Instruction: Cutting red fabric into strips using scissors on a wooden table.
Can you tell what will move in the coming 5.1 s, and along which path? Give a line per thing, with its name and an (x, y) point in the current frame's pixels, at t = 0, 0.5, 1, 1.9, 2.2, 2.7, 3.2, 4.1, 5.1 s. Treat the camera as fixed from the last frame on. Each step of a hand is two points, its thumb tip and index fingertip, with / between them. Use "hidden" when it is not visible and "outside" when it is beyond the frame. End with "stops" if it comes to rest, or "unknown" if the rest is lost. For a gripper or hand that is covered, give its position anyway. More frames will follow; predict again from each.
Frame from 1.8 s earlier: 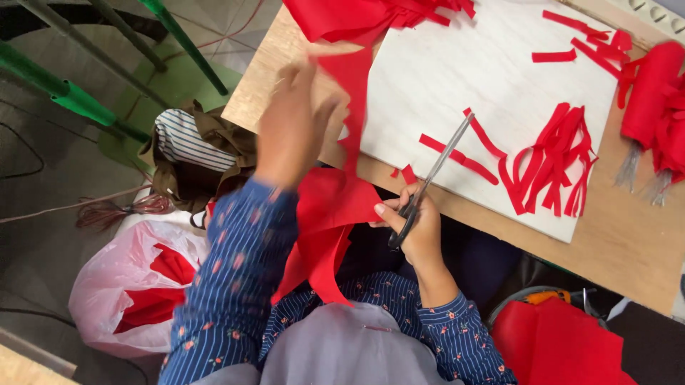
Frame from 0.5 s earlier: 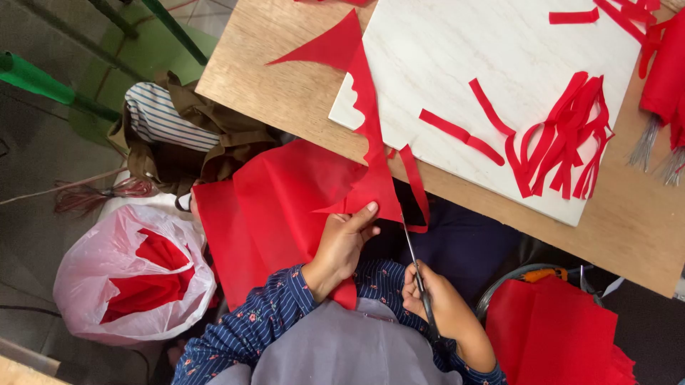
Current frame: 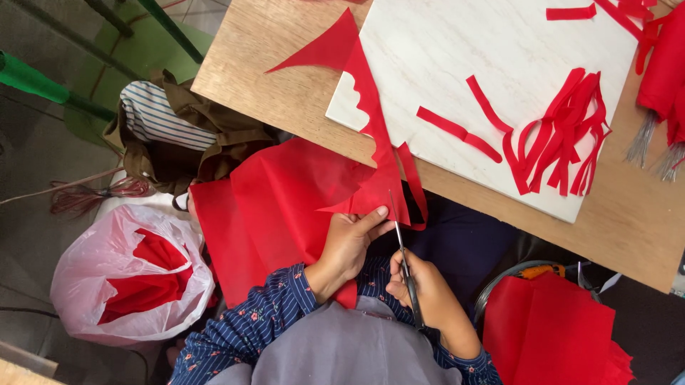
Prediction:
black-handled scissors: (407, 272) (406, 263) (406, 263) (408, 261) (405, 259) (406, 259) (404, 246) (403, 241) (401, 239)
left hand: (385, 208)/(379, 220) (386, 208)/(382, 220) (386, 208)/(372, 223) (388, 208)/(370, 223) (386, 207)/(371, 222) (387, 212)/(380, 223) (390, 218)/(380, 224) (390, 223)/(386, 236) (389, 225)/(384, 236)
right hand: (381, 284)/(395, 276) (384, 281)/(397, 278) (385, 279)/(399, 278) (388, 277)/(402, 279) (385, 275)/(402, 279) (388, 275)/(401, 277) (385, 259)/(398, 265) stops

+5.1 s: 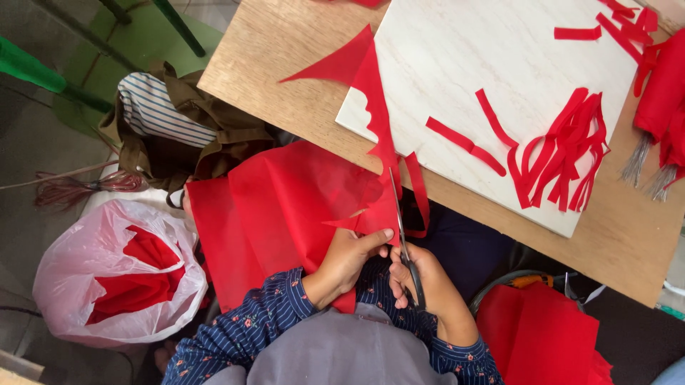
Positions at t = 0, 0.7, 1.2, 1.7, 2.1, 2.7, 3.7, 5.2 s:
left hand: (392, 234)/(387, 244) (341, 215)/(332, 223) (387, 183)/(380, 194) (388, 184)/(376, 196) (388, 186)/(378, 197) (376, 175)/(370, 189) (380, 168)/(375, 184) (384, 180)/(374, 197)
right hand: (388, 263)/(396, 269) (388, 256)/(398, 262) (386, 256)/(398, 261) (383, 259)/(396, 262) (387, 257)/(398, 261) (388, 252)/(401, 259) (387, 257)/(399, 259) (385, 251)/(387, 256)

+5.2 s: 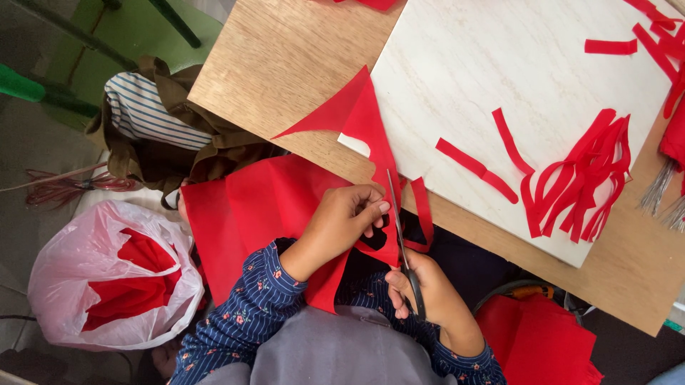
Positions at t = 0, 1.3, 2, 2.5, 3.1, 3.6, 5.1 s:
black-handled scissors: (405, 257) (400, 262) (399, 263) (398, 261) (396, 258) (394, 260) (395, 267)
scalloped red fabric scrap: (379, 160) (375, 173) (371, 175) (373, 179) (374, 175) (374, 175) (370, 185)
left hand: (388, 203)/(376, 221) (382, 201)/(378, 212) (383, 208)/(378, 220) (373, 193)/(371, 201) stops
right hand: (385, 272)/(388, 274) (382, 279)/(382, 275) (382, 281)/(385, 277) (381, 280)/(390, 281) (377, 278)/(388, 280) (373, 278)/(385, 281) (374, 287)/(373, 281)

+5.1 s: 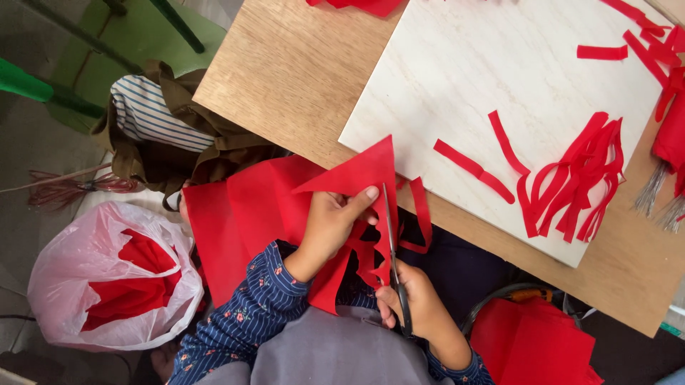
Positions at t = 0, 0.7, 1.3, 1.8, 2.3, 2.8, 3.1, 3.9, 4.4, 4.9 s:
black-handled scissors: (394, 265) (396, 262) (396, 257) (391, 254) (390, 242) (387, 238) (413, 253) (552, 324) (561, 331) (567, 360)
scalloped red fabric scrap: (369, 184) (375, 188) (371, 194) (364, 193) (354, 194) (316, 184) (351, 248) (510, 298) (515, 313) (493, 317)
large red fabric sheet: (265, 219) (265, 219) (265, 219) (265, 219) (265, 219) (265, 219) (265, 219) (147, 266) (131, 265) (131, 265)
long red fabric strip: (423, 215) (423, 215) (423, 215) (423, 215) (423, 215) (423, 215) (423, 215) (423, 215) (423, 215) (375, 229)
left hand: (376, 190)/(375, 201) (382, 194)/(382, 200) (385, 203)/(378, 209) (382, 202)/(369, 213) (378, 204)/(374, 205) (333, 203)/(329, 196) (362, 261)/(366, 262) (94, 277)/(29, 224) (416, 242)/(403, 207) (381, 235)/(390, 231)
right hand: (373, 285)/(372, 280) (371, 277)/(379, 280) (375, 273)/(387, 277) (369, 268)/(378, 272) (368, 258)/(375, 262) (371, 272)/(367, 252) (377, 282)/(371, 261) (522, 324)/(527, 325) (532, 339)/(536, 338) (499, 325)/(499, 317)

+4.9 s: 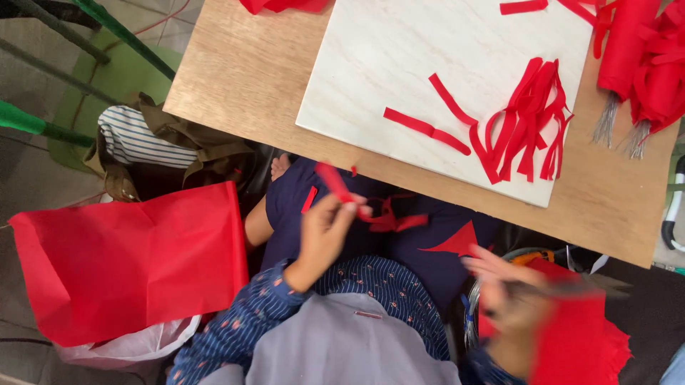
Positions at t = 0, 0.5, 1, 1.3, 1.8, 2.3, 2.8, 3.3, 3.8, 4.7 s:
black-handled scissors: (551, 291) (396, 216) (427, 238) (414, 207) (388, 208) (429, 197) (548, 82) (539, 6) (453, 84) (419, 186)
long red fabric strip: (345, 195) (283, 236) (302, 206) (345, 214) (349, 211) (351, 207) (395, 163) (416, 104) (365, 151) (362, 205)
long red fabric strip: (394, 222) (373, 227) (364, 245) (350, 224) (339, 226) hidden hidden hidden hidden hidden
left hand: (354, 202)/(363, 198) (235, 203)/(249, 214) (304, 203)/(319, 204) (352, 203)/(370, 196) (350, 204)/(367, 196) (351, 206)/(368, 218) (369, 203)/(387, 211) (337, 229)/(348, 212) (368, 153)/(380, 122) (355, 211)/(363, 228)
right hand: (484, 272)/(483, 265) (372, 227)/(390, 223) (361, 243)/(385, 242) (359, 221)/(385, 226) (358, 220)/(376, 223) (373, 209)/(403, 209) (444, 85)/(490, 102) outside (373, 125)/(429, 111) (372, 204)/(393, 202)

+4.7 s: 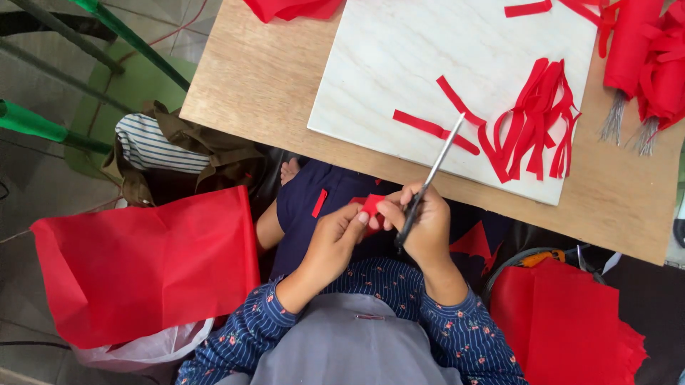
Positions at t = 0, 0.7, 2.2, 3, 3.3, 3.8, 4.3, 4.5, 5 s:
black-handled scissors: (426, 187) (385, 245) (387, 247) (388, 253) (386, 255) (386, 253) (499, 85) (479, 87) (559, 119)
long red fabric strip: (370, 206) (370, 203) (370, 212) (355, 225) (342, 227) (337, 226) (372, 222) (374, 225) (385, 217)
short red fabric strip: (474, 119) (474, 119) (474, 119) (474, 119) (474, 119) (474, 119) (474, 119) (464, 102) (447, 137)
left hand: (364, 213)/(372, 229) (364, 197)/(374, 202) (369, 207)/(375, 217) (362, 212)/(361, 226) (356, 218)/(354, 232) (346, 218)/(344, 233) (354, 192)/(355, 205) (361, 193)/(353, 205) (370, 179)/(376, 180)
right hand: (380, 205)/(401, 203) (360, 272)/(372, 260) (364, 266)/(374, 266) (373, 280)/(390, 277) (375, 286)/(393, 282) (379, 282)/(395, 279) (479, 122)/(503, 117) (497, 114)/(494, 114) (468, 160)/(503, 155)

